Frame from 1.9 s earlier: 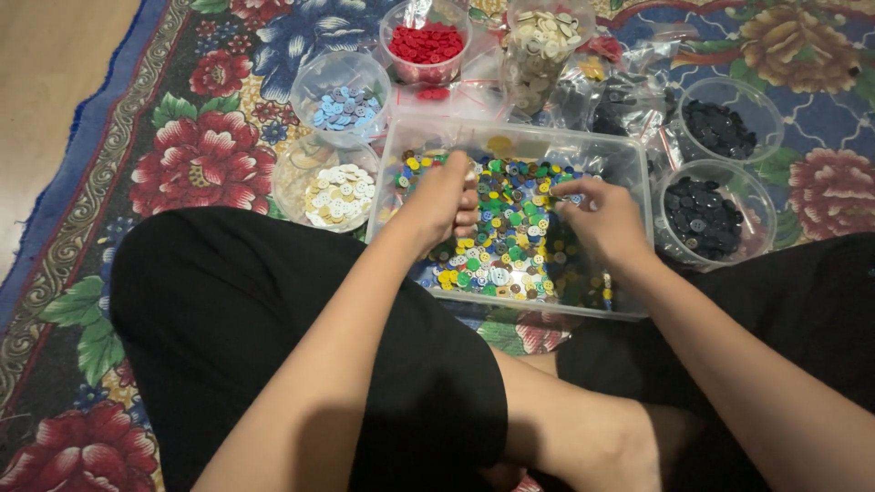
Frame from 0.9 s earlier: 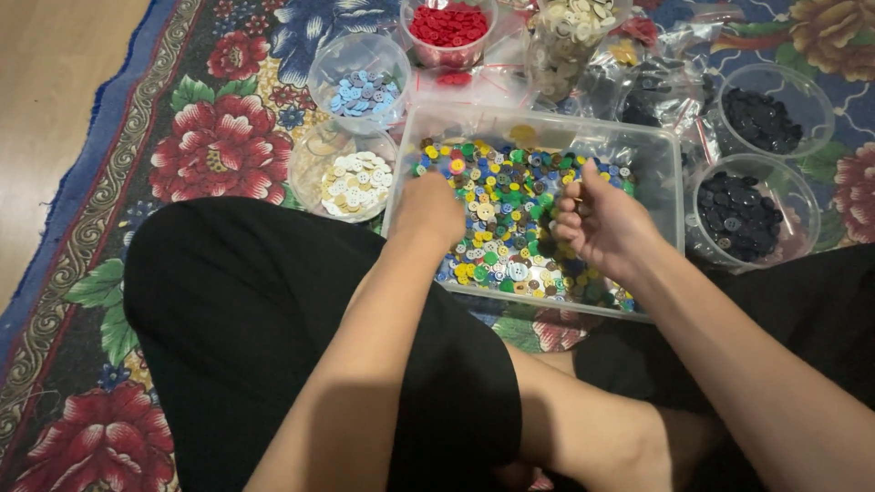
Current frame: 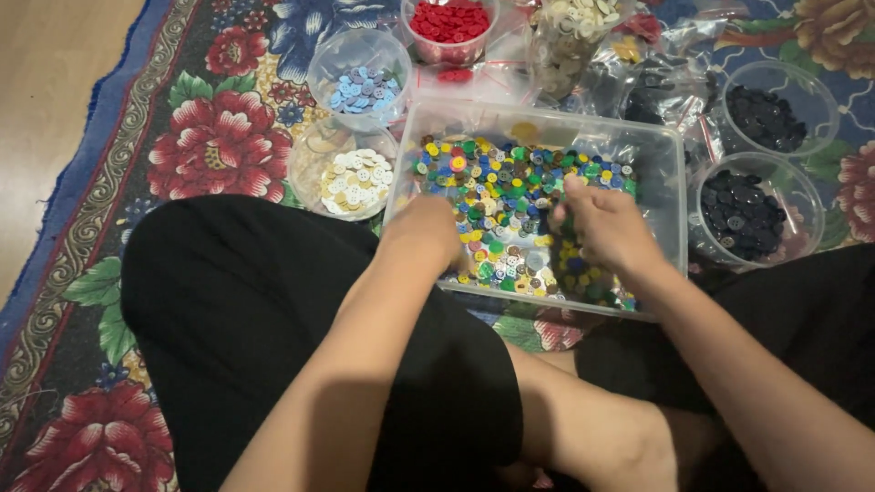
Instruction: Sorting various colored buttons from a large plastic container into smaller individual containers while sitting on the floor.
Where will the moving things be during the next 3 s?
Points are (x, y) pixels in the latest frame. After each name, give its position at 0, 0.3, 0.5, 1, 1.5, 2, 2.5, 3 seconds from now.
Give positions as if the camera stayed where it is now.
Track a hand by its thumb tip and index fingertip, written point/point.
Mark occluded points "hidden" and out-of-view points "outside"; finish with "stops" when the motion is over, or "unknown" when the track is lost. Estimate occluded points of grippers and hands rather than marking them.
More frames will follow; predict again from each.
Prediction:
left hand: (447, 246)/(437, 238) (486, 246)/(475, 236) (446, 220)/(440, 208) (471, 222)/(467, 217) (458, 209)/(474, 203) (460, 211)/(480, 191) (466, 212)/(480, 196) (438, 211)/(440, 199)
right hand: (570, 181)/(562, 219) (528, 269)/(528, 280) (549, 222)/(549, 217) (516, 243)/(510, 234) (544, 227)/(539, 208) (582, 216)/(581, 194) (555, 221)/(556, 214) (583, 190)/(583, 181)

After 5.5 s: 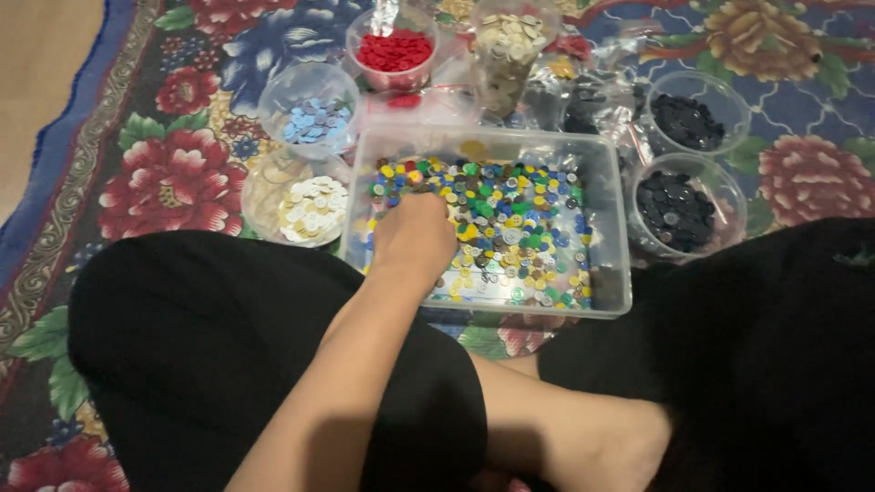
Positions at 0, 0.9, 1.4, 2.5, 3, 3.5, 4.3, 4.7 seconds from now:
left hand: (439, 225)/(438, 228) (436, 237)/(460, 223) (451, 228)/(459, 223) (447, 213)/(463, 215) (406, 202)/(409, 204) (431, 229)/(425, 234) (431, 203)/(426, 214) (434, 195)/(438, 204)

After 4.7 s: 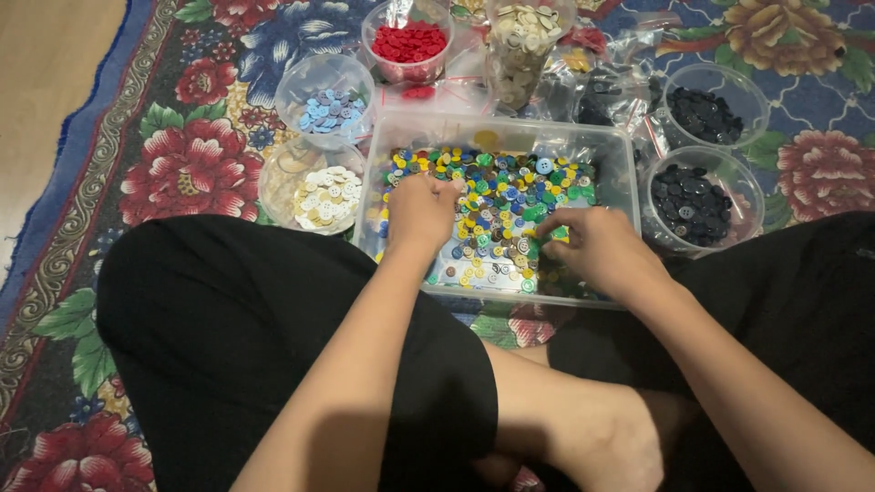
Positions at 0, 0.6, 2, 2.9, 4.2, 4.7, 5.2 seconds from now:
small handful of white buttons: hidden (413, 169) hidden (336, 186) (320, 195) stops
left hand: (445, 187)/(450, 196) (407, 145)/(404, 167) (449, 150)/(452, 152) (301, 152)/(299, 156) (441, 158)/(427, 168) (469, 202)/(467, 201) (461, 222)/(459, 234)
right hand: (558, 251)/(544, 237) (559, 195)/(552, 213) (548, 227)/(545, 244) (373, 119)/(381, 154) (517, 201)/(509, 175) (512, 252)/(500, 227) (483, 229)/(451, 196)

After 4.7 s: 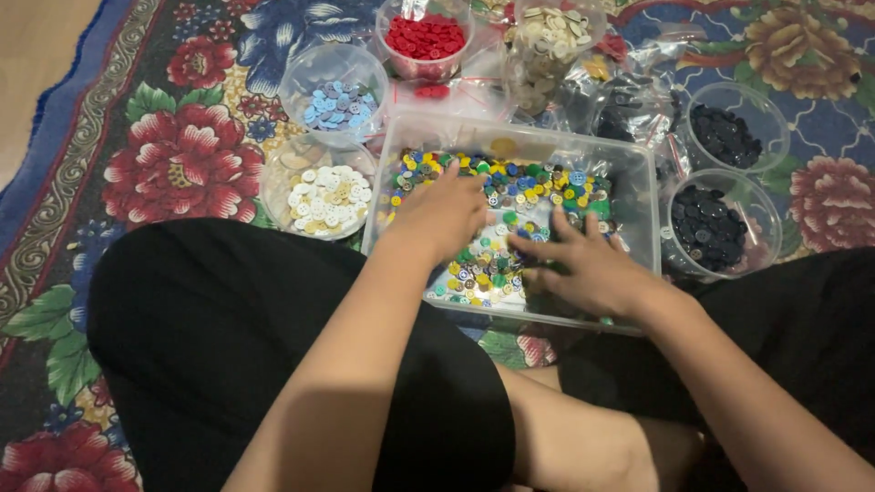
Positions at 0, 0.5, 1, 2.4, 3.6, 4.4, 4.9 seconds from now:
pile of mixed colored buttons: (503, 225) (508, 228) (512, 237) (497, 249) (511, 249) (532, 282) (532, 282)
large cream button: (446, 277) (446, 277) (446, 277) (446, 277) hidden (477, 245) hidden
left hand: (485, 212)/(481, 210) (477, 233)/(472, 244) (456, 167)/(456, 171) (447, 176)/(438, 170) (454, 241)/(450, 235) (493, 258)/(489, 258) (484, 226)/(494, 231)
right hand: (529, 268)/(515, 240) (498, 241)/(466, 204) (578, 199)/(603, 174) (519, 205)/(514, 166) (561, 264)/(574, 247) (566, 269)/(540, 255) (532, 268)/(524, 243)

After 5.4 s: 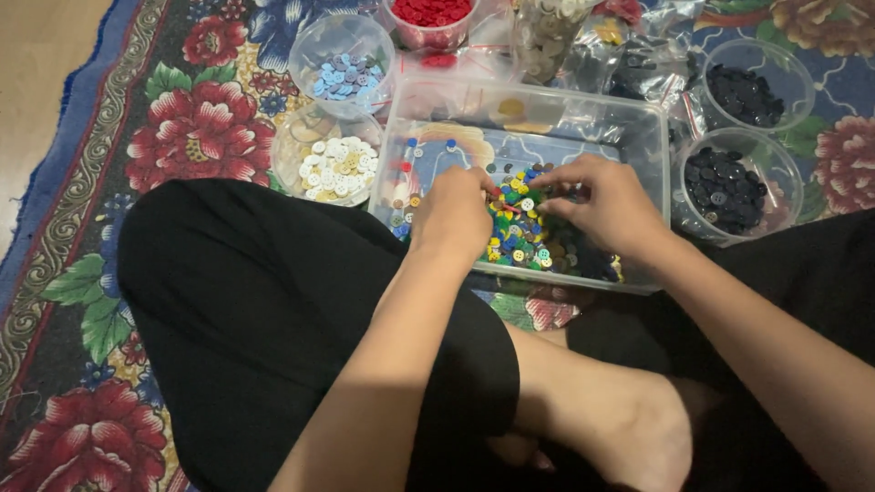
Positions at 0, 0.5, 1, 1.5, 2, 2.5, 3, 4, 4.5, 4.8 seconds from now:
left hand: (478, 199)/(494, 197) (531, 250)/(535, 243) (517, 237)/(520, 235) (529, 236)/(529, 238) (528, 170)/(533, 176) (507, 143)/(497, 182) (458, 207)/(451, 212) (454, 208)/(459, 217) (482, 246)/(488, 235) (483, 229)/(486, 221)
right hand: (546, 211)/(537, 187) (587, 156)/(585, 152) (601, 241)/(586, 234) (582, 256)/(578, 249) (673, 119)/(663, 120) (582, 228)/(574, 226) (574, 236)/(572, 231) (586, 165)/(600, 212) (571, 192)/(567, 189) (583, 150)/(565, 174)

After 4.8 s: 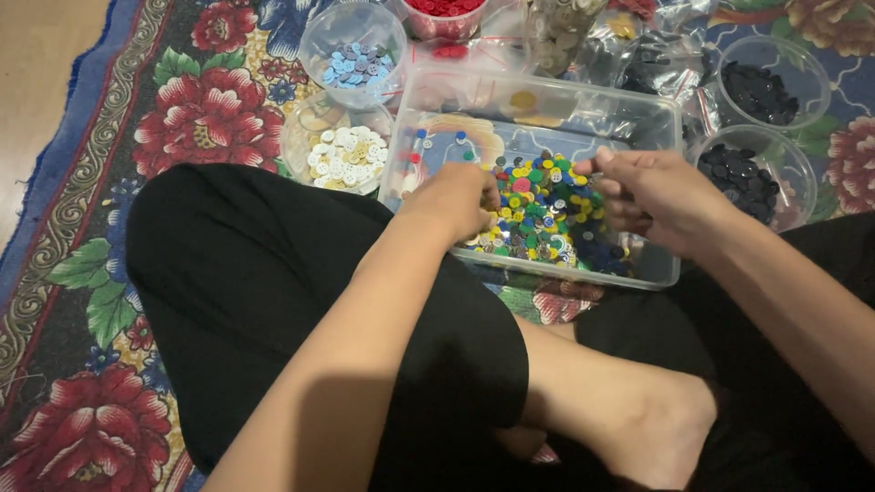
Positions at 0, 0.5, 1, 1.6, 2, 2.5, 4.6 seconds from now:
left hand: (492, 226)/(495, 218) (491, 213)/(508, 210) (479, 194)/(488, 200) (486, 208)/(484, 216) (498, 247)/(498, 242) (506, 237)/(523, 247) (428, 107)/(425, 112)
right hand: (597, 148)/(578, 172) (568, 218)/(570, 214) (563, 234)/(553, 228) (598, 222)/(579, 211) (595, 244)/(576, 245) (621, 254)/(615, 264) (584, 252)/(583, 245)

